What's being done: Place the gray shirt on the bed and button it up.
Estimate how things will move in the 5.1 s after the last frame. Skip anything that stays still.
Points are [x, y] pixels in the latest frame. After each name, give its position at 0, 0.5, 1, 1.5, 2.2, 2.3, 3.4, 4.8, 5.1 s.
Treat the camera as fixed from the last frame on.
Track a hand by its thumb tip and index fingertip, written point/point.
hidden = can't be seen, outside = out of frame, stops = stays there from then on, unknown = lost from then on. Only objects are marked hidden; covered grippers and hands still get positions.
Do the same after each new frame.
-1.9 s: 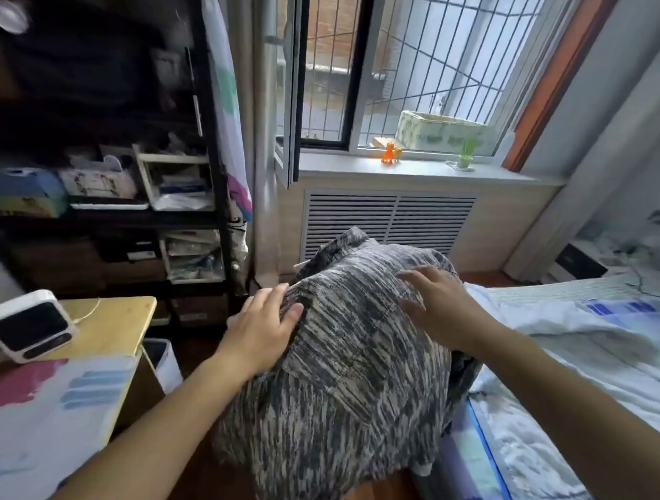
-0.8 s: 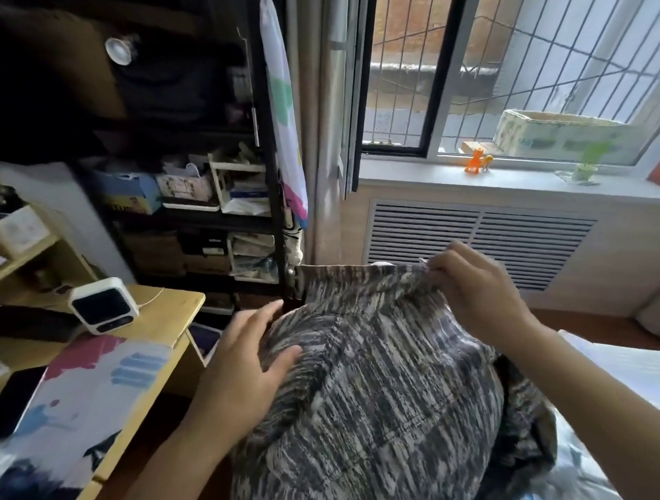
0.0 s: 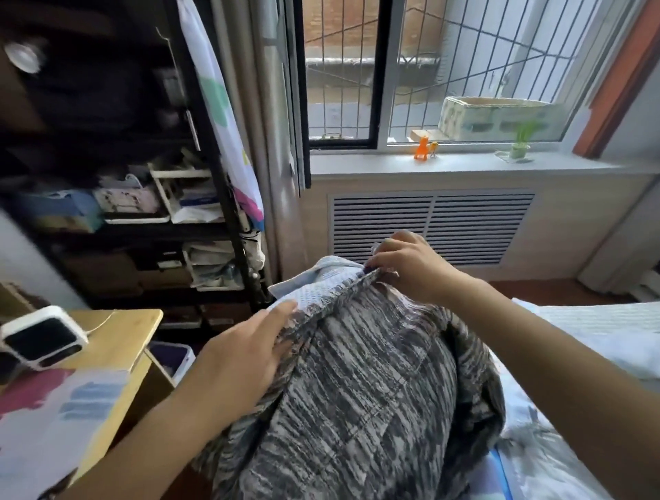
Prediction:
gray patterned button-up shirt: [366, 397] [363, 420] outside hidden hidden hidden hidden hidden hidden
left hand: [292, 343]/[297, 296] [264, 375]/[295, 347] outside unknown
right hand: [373, 279]/[366, 267] [485, 289]/[479, 279] unknown

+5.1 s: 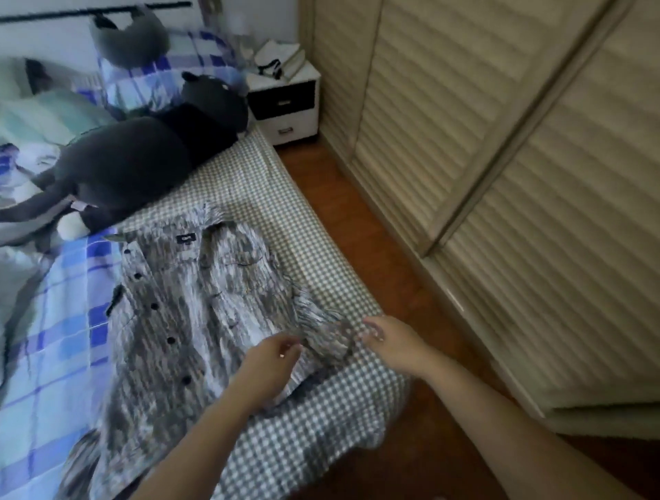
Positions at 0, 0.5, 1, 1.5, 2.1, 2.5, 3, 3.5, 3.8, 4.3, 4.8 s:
louvered wooden sliding wardrobe door: [562, 253] [562, 253] outside outside outside outside outside outside stops
left hand: [300, 341]/[302, 344] outside outside outside outside outside outside unknown
right hand: [359, 332]/[359, 318] outside unknown

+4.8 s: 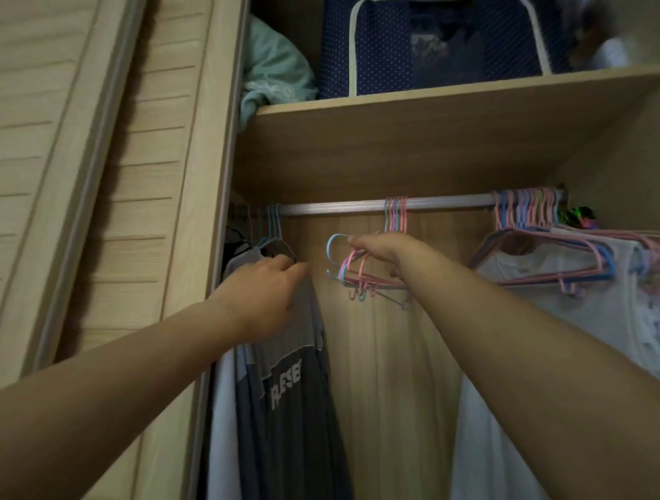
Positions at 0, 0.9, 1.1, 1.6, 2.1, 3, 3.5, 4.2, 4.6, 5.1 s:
bunch of mostly pink hangers: [379, 266] [420, 259] [415, 261] [432, 250] [444, 244] outside hidden hidden hidden hidden
light blue wire hanger: [349, 258] [402, 267] [394, 269] [408, 253] [414, 249] outside hidden hidden hidden hidden
left hand: [288, 300]/[306, 268] [364, 298]/[375, 288] [338, 288]/[347, 288] [315, 291]/[322, 293] [347, 303]/[355, 306] outside unknown
right hand: [351, 234]/[360, 247] [429, 254]/[437, 254] [430, 253]/[438, 249] [450, 244]/[452, 235] [473, 244]/[470, 237] unknown

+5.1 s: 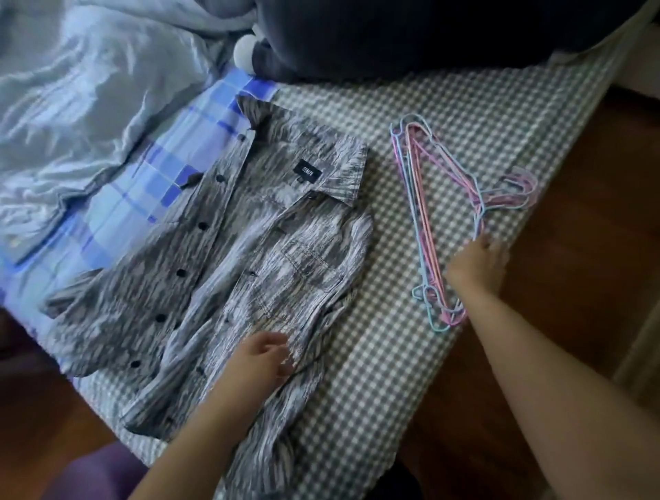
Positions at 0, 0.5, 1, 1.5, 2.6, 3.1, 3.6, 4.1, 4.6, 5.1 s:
gray patterned button-up shirt: [232, 278] [232, 278] [232, 278] [232, 278] [260, 279] [191, 341] [201, 330] [201, 330] [150, 333] [112, 353]
bunch of mostly pink hangers: [443, 206] [445, 222] stops
light blue wire hanger: [445, 214] [443, 219] [348, 303] [135, 418] [181, 383] [88, 493] [119, 305] [167, 303] [118, 316] [143, 331]
left hand: [284, 353]/[290, 346] [273, 369]/[281, 360] [89, 454]/[101, 448] outside [83, 317]/[84, 314] outside [41, 333]/[59, 311] [121, 280]/[116, 248] [50, 255]/[71, 248] [61, 258]/[67, 238]
right hand: [465, 256]/[485, 243] [466, 259]/[480, 261] [388, 390]/[399, 388] outside [194, 442]/[214, 463] outside [150, 371]/[172, 379] [194, 284]/[219, 285] [173, 285]/[168, 304] [195, 291]/[186, 311]

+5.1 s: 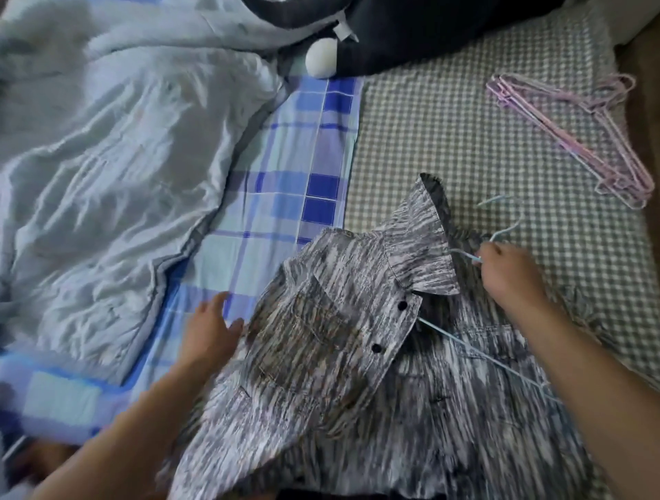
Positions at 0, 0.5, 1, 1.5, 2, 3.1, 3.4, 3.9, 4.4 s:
gray patterned button-up shirt: [397, 376] [356, 359] [355, 350] [364, 337] [364, 334] [364, 320] [364, 325] [370, 326] [362, 314]
light blue wire hanger: [474, 304] [437, 290] [414, 270] [376, 256] [367, 206] [367, 206] [367, 206] [367, 206] [358, 216]
left hand: [237, 319]/[224, 297] [60, 305]/[53, 297] [323, 250]/[320, 212] [308, 233]/[306, 240] [295, 241]/[303, 235] [342, 230]/[334, 215] [329, 289]/[325, 288] [378, 235]/[385, 210] [281, 235]/[296, 235]
right hand: [491, 243]/[483, 273] [457, 226]/[448, 249] [424, 210]/[420, 237] [389, 210]/[387, 230] [437, 254]/[440, 256] [407, 262]/[430, 251] [382, 241]/[415, 230] [397, 229]/[422, 214] [442, 225]/[435, 207]

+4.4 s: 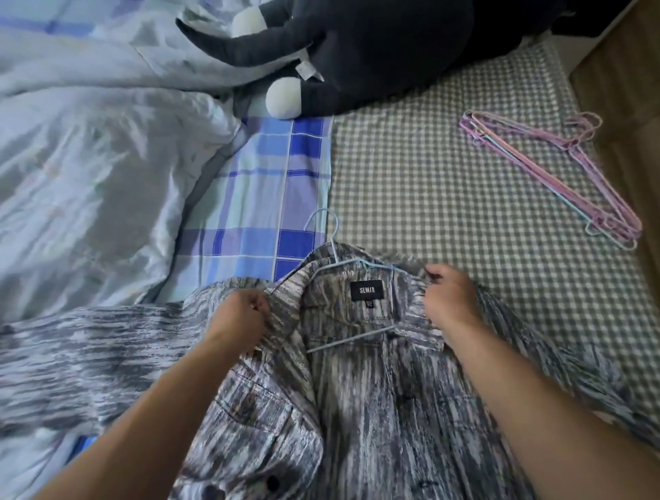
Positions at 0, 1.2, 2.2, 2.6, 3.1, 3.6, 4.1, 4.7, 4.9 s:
gray patterned button-up shirt: [356, 402] [371, 487] [369, 413] [360, 423] [360, 426] [362, 430] [389, 494] [357, 447] [357, 447]
light blue wire hanger: [345, 294] [371, 421] [375, 282] [375, 282] [375, 282] [375, 282] [375, 282] [375, 282] hidden
left hand: [248, 317]/[267, 315] [319, 409]/[309, 361] [322, 321]/[319, 302] [320, 332]/[317, 358] [370, 337]/[369, 311] outside outside outside/[318, 461] outside/[316, 499]
right hand: [441, 289]/[429, 266] [452, 391]/[459, 359] [437, 261]/[442, 243] [411, 317]/[412, 337] [416, 303]/[411, 297] outside outside [383, 467]/[400, 416] outside/[403, 465]

